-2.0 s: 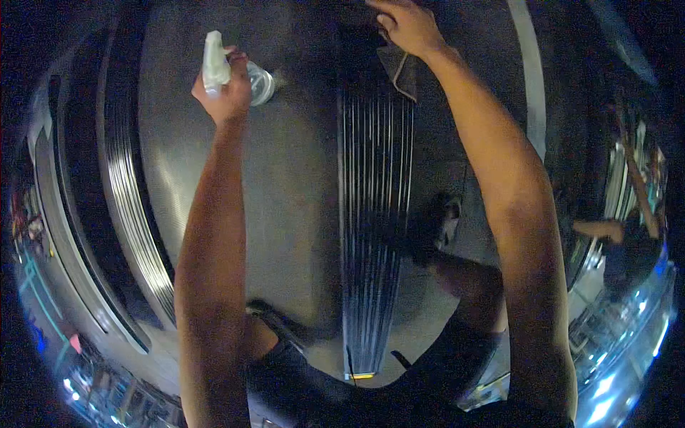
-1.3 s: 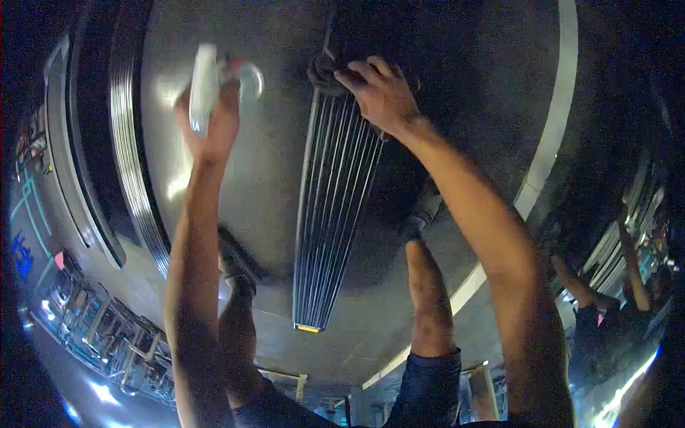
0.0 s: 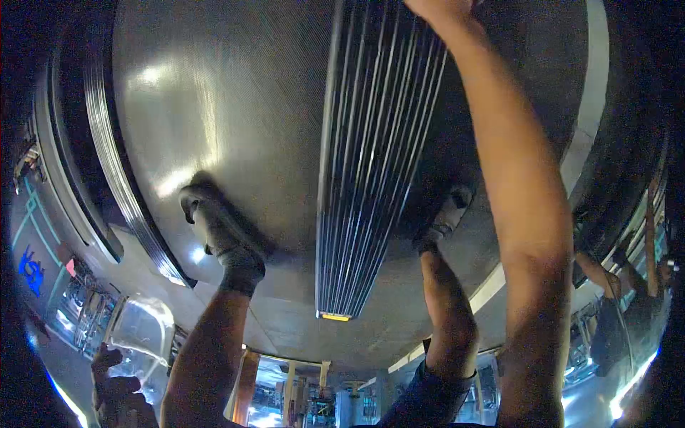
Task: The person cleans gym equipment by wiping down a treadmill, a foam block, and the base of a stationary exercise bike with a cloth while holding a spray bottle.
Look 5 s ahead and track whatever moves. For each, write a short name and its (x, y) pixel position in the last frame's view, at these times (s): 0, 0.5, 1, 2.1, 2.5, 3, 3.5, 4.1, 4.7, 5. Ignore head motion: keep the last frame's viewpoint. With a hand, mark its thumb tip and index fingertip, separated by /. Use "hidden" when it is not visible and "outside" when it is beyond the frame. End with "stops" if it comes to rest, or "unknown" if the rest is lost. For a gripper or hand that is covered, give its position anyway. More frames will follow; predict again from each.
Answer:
clear spray bottle with white trigger: (139, 353) (213, 395) (236, 399) (256, 397) (256, 401) (256, 395) (255, 409) (234, 398) (237, 412) (294, 424)
dark brown cloth: hidden (359, 107) hidden (403, 60) (390, 178) (372, 197) (355, 213) (374, 75) (387, 191) (373, 250)
left hand: (209, 204)/(221, 192) (234, 338)/(233, 311) outside/(243, 418) (279, 426)/(270, 421) (267, 414)/(255, 412) (279, 417)/(267, 415) (285, 425)/(272, 421) outside outside/(237, 424) outside/(311, 426)
right hand: outside (378, 130)/(357, 109) outside (414, 103)/(405, 79) (410, 194)/(400, 174) (365, 35)/(377, 12) (352, 222)/(351, 207) (351, 58)/(374, 38) (324, 191)/(336, 180) (324, 261)/(326, 247)

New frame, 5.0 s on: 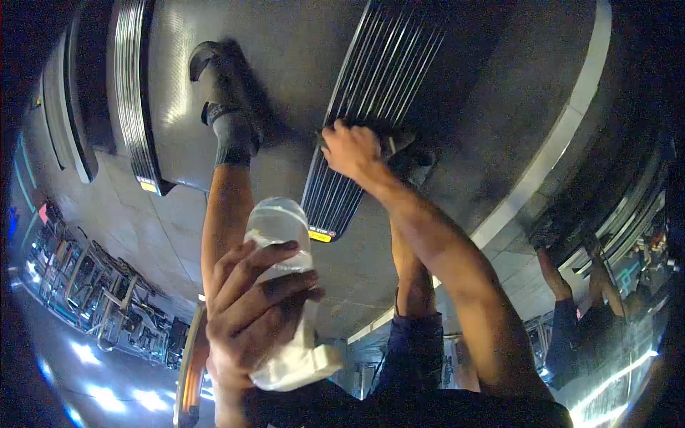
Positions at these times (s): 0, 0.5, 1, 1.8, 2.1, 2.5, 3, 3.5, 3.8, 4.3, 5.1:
clear spray bottle with white trigger: (283, 294) (271, 303) (260, 297) (288, 298) (283, 309) (288, 304) (289, 299) (297, 303) (304, 306) (298, 306) (328, 350)
dark brown cloth: (380, 142) (369, 31) (345, 85) (380, 158) (365, 193) (422, 49) (390, 38) (374, 142) (350, 157) (422, 47) (390, 100)
left hand: (315, 313)/(313, 296) (297, 325)/(299, 307) (287, 316)/(290, 298) (311, 319)/(315, 299) (306, 326)/(311, 310) (313, 331)/(325, 308) (314, 327)/(325, 307) (326, 327)/(332, 305) (325, 328)/(338, 309) (323, 328)/(331, 306) (344, 352)/(348, 343)
right hand: (327, 147)/(332, 134) (354, 47)/(354, 36) (338, 106)/(339, 95) (353, 172)/(360, 158) (345, 167)/(350, 159) (388, 14)/(398, 18) (367, 41)/(373, 16) (341, 155)/(334, 141) (335, 158)/(335, 143) (419, 33)/(430, 19) (382, 93)/(388, 68)

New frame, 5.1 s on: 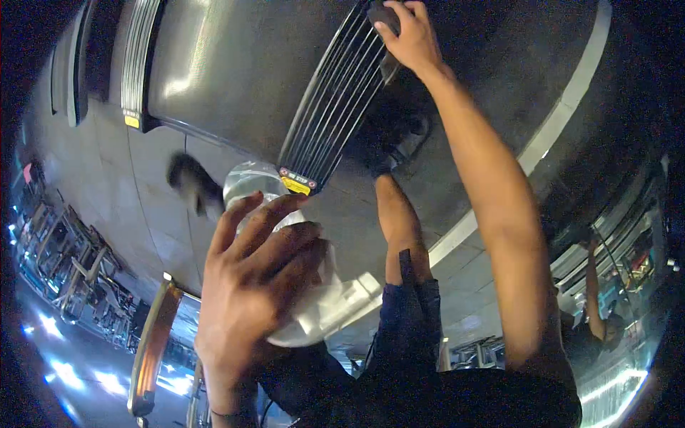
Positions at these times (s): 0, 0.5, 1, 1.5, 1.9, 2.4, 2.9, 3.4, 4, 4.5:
clear spray bottle with white trigger: (284, 257) (250, 242) (248, 261) (270, 260) (271, 262) (271, 264) (272, 262) (279, 263) stops
dark brown cloth: (389, 30) (353, 58) (291, 185) (331, 103) (288, 157) (330, 152) (323, 192) (357, 123) (331, 182) (357, 164)
left hand: (308, 268)/(315, 247) (259, 248)/(254, 236) (259, 279)/(256, 265) (280, 275)/(277, 266) (280, 275)/(276, 265) (280, 275)/(276, 267) (280, 275)/(276, 263) (287, 274)/(279, 259) (287, 276)/(284, 261) (291, 270)/(286, 256)
right hand: (381, 21)/(389, 2) (349, 62)/(354, 45) (291, 186)/(290, 171) (321, 71)/(323, 53) (289, 167)/(279, 152) (329, 134)/(332, 116) (322, 198)/(317, 184) (354, 122)/(358, 106) (328, 189)/(328, 175) (358, 162)/(368, 150)

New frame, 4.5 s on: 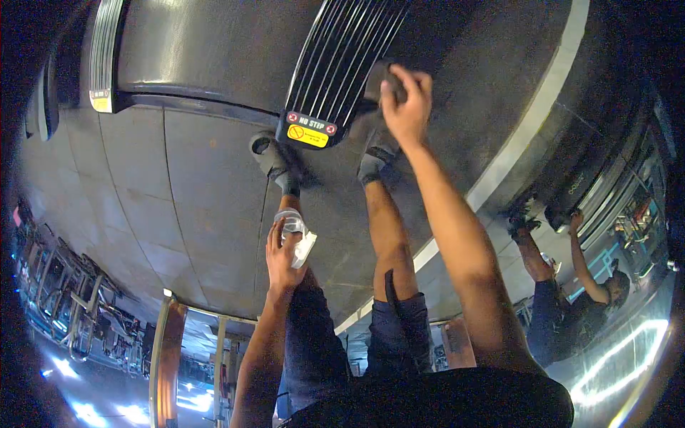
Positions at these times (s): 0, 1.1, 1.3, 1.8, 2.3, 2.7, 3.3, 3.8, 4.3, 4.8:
clear spray bottle with white trigger: (294, 235) (287, 232) (277, 237) (237, 246) (212, 261) (192, 288) (150, 205) (160, 147) (186, 156) (209, 160)
dark brown cloth: (382, 88) (358, 141) (369, 138) (344, 83) (371, 238) (300, 279) (195, 230) (215, 193) (235, 161) (237, 169)
left hand: (306, 248)/(297, 230) (296, 255)/(290, 233) (288, 258)/(280, 238) (251, 252)/(242, 242) (222, 258)/(213, 248) (200, 276)/(185, 263) (151, 184)/(153, 184) (160, 122)/(160, 124) (197, 134)/(196, 132) (226, 144)/(223, 136)
right hand: (383, 85)/(394, 70) (357, 150)/(349, 131) (370, 117)/(376, 97) (339, 94)/(331, 71) (372, 221)/(394, 215) (298, 273)/(314, 265) (192, 234)/(194, 218) (216, 179)/(209, 167) (231, 173)/(227, 168) (232, 181)/(231, 175)

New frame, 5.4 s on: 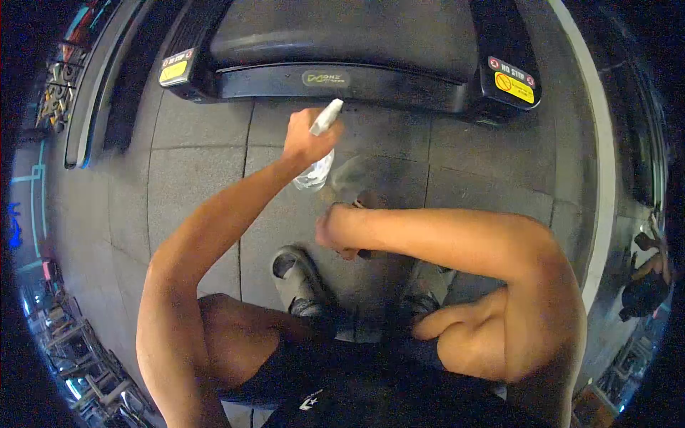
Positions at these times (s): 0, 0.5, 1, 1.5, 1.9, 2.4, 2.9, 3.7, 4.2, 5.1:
clear spray bottle with white trigger: (317, 158) (260, 159) (274, 153) (324, 155) (282, 156) (240, 156) stops
dark brown cloth: (361, 227) (367, 225) (369, 222) (362, 225) (373, 221) (378, 227) (307, 193) (306, 145) (424, 230) (506, 115)
left hand: (339, 123)/(330, 124) (255, 118)/(250, 127) (289, 130)/(283, 130) (351, 139)/(347, 129) (297, 139)/(291, 126) (242, 152)/(230, 134) (286, 191)/(292, 193) (253, 95)/(270, 98) (341, 180)/(350, 175) (303, 302)/(296, 300)
right hand: (354, 250)/(346, 242) (359, 243)/(349, 238) (355, 243)/(348, 234) (358, 244)/(352, 233) (364, 246)/(356, 235) (360, 247)/(341, 228) (308, 163)/(311, 155) (344, 157)/(346, 161) (502, 291)/(480, 212) (494, 116)/(511, 89)

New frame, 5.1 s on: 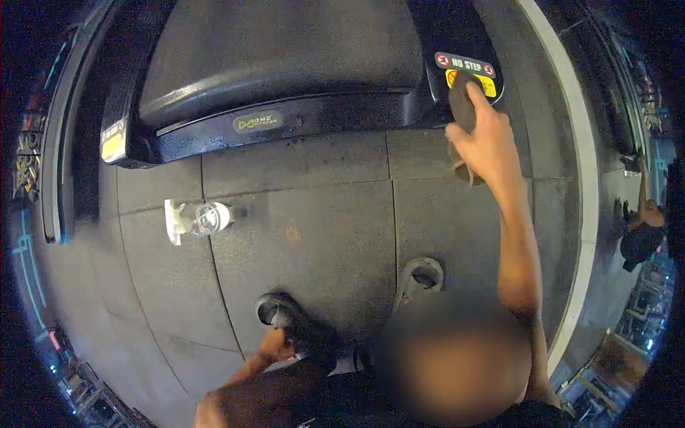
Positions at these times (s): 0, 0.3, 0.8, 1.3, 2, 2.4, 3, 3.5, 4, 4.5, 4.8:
dark brown cloth: (466, 120) (386, 185) (455, 105) (468, 164) (444, 137) (452, 141) (415, 136) (406, 135) (393, 144) (394, 143) (403, 151)
left hand: (296, 342)/(290, 340) (295, 336)/(289, 345) (293, 337)/(290, 346) (298, 332)/(288, 345) stops
right hand: (452, 125)/(468, 87) (408, 175)/(402, 142) (445, 103)/(446, 60) (464, 128)/(481, 94) (435, 145)/(446, 121) (437, 139)/(447, 123) (405, 147)/(416, 112) (399, 148)/(411, 110) (383, 160)/(392, 128) (384, 151)/(400, 115) (395, 160)/(414, 121)

